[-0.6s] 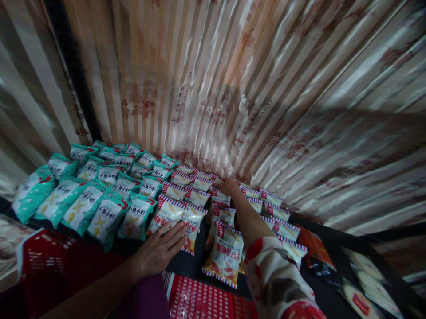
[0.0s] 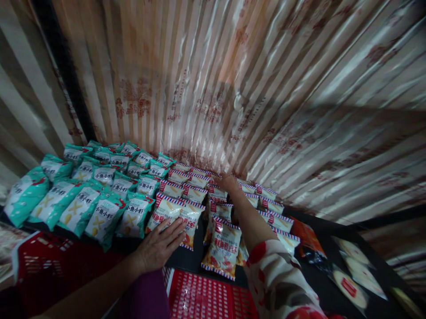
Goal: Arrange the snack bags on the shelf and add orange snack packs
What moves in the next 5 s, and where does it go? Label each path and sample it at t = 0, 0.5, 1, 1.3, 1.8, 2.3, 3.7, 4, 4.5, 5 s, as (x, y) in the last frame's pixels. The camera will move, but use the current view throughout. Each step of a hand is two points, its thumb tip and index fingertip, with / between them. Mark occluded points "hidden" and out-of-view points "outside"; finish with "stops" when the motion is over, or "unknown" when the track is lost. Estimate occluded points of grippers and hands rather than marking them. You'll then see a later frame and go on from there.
white and red shrimp snack bag: (223, 249) (223, 249) (223, 249) (223, 249) (223, 249) (223, 249) (217, 241) (216, 240) (212, 238) (215, 235)
right hand: (214, 178)/(219, 177) (222, 189)/(217, 187) (220, 187)/(217, 187) (218, 186)/(216, 186) (222, 186)/(219, 182) (236, 237)/(248, 220) (210, 245)/(236, 231) (210, 240)/(233, 230) (208, 237)/(230, 229) (212, 234)/(234, 227)

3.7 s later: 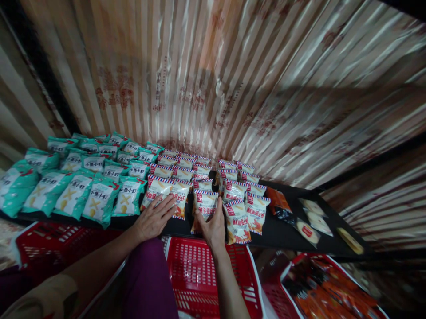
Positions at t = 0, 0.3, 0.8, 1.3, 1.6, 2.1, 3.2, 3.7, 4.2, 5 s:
white and red shrimp snack bag: (205, 209) (204, 209) (201, 208) (203, 204) (208, 200) (203, 200) stops
left hand: (168, 217)/(177, 208) (168, 217)/(177, 208) (167, 217)/(177, 209) (168, 217)/(177, 208) (168, 217)/(177, 208) (168, 217)/(177, 208) (193, 231)/(201, 214) (193, 230)/(201, 216) (194, 228)/(204, 213) (192, 230)/(204, 213)
right hand: (199, 211)/(220, 198) (198, 208)/(218, 199) (197, 206)/(215, 199) (200, 202)/(218, 196) (200, 200)/(223, 193) (195, 203)/(216, 197) (210, 210)/(214, 198) (214, 203)/(210, 193) (214, 199)/(209, 191) (227, 215)/(236, 203)

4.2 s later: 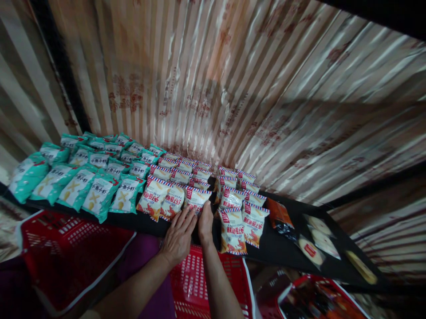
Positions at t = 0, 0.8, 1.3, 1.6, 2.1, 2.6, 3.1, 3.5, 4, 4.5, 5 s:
white and red shrimp snack bag: (232, 230) (234, 229) (232, 227) (232, 227) (226, 215) stops
left hand: (187, 232)/(198, 217) (185, 233)/(199, 217) (185, 235)/(200, 219) (185, 236)/(200, 220) (187, 236)/(201, 222) (189, 236)/(202, 221) (208, 231)/(213, 217) (215, 235)/(221, 221) stops
right hand: (209, 204)/(206, 196) (220, 221)/(231, 209) (228, 239)/(246, 232) (228, 237)/(246, 231) (218, 222)/(240, 217) (214, 219)/(232, 212) (214, 220)/(232, 212) (217, 224)/(233, 214) (234, 224)/(243, 211) (235, 191)/(232, 188) (232, 188)/(228, 189)

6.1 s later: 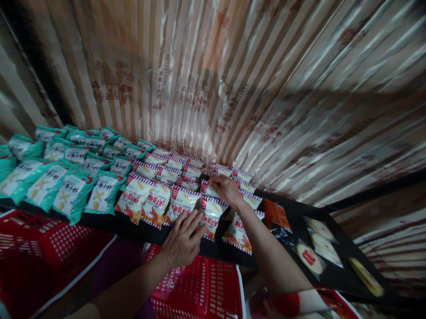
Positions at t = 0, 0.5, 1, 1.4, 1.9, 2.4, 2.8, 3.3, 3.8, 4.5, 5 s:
right hand: (210, 183)/(207, 184) (211, 182)/(208, 185) (225, 180)/(220, 179) (223, 178)/(218, 175) (224, 177)/(220, 178) (220, 174)/(219, 180) (217, 172)/(213, 176) (215, 173)/(213, 175) (216, 172)/(214, 175) (220, 170)/(217, 167) (218, 167)/(216, 167)

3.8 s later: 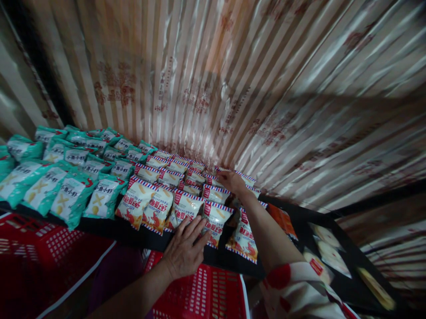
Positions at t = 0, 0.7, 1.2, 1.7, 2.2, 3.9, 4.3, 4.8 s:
right hand: (219, 176)/(217, 179) (223, 173)/(220, 170) (221, 171)/(219, 171) (216, 171)/(212, 171) (216, 172)/(213, 173) (220, 167)/(218, 169) (221, 165)/(219, 166) (219, 162)/(217, 164)

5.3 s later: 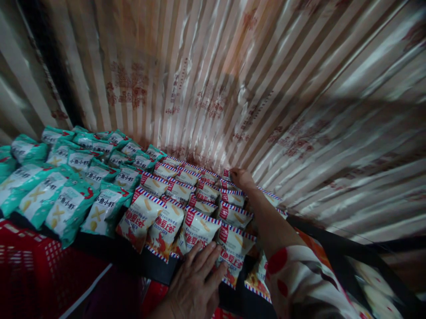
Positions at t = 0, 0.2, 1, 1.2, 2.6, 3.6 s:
white and red shrimp snack bag: (228, 175) (229, 175) (228, 177) (227, 177) (234, 182) hidden
left hand: (217, 287)/(227, 266) (216, 286)/(227, 266) (218, 292)/(227, 267) (219, 291)/(227, 266) (214, 285)/(228, 268) outside/(239, 307)
right hand: (231, 174)/(228, 175) (232, 176)/(229, 179) (231, 179)/(228, 180) (230, 179)/(227, 180) (253, 187)/(243, 184) (217, 289)/(228, 264)

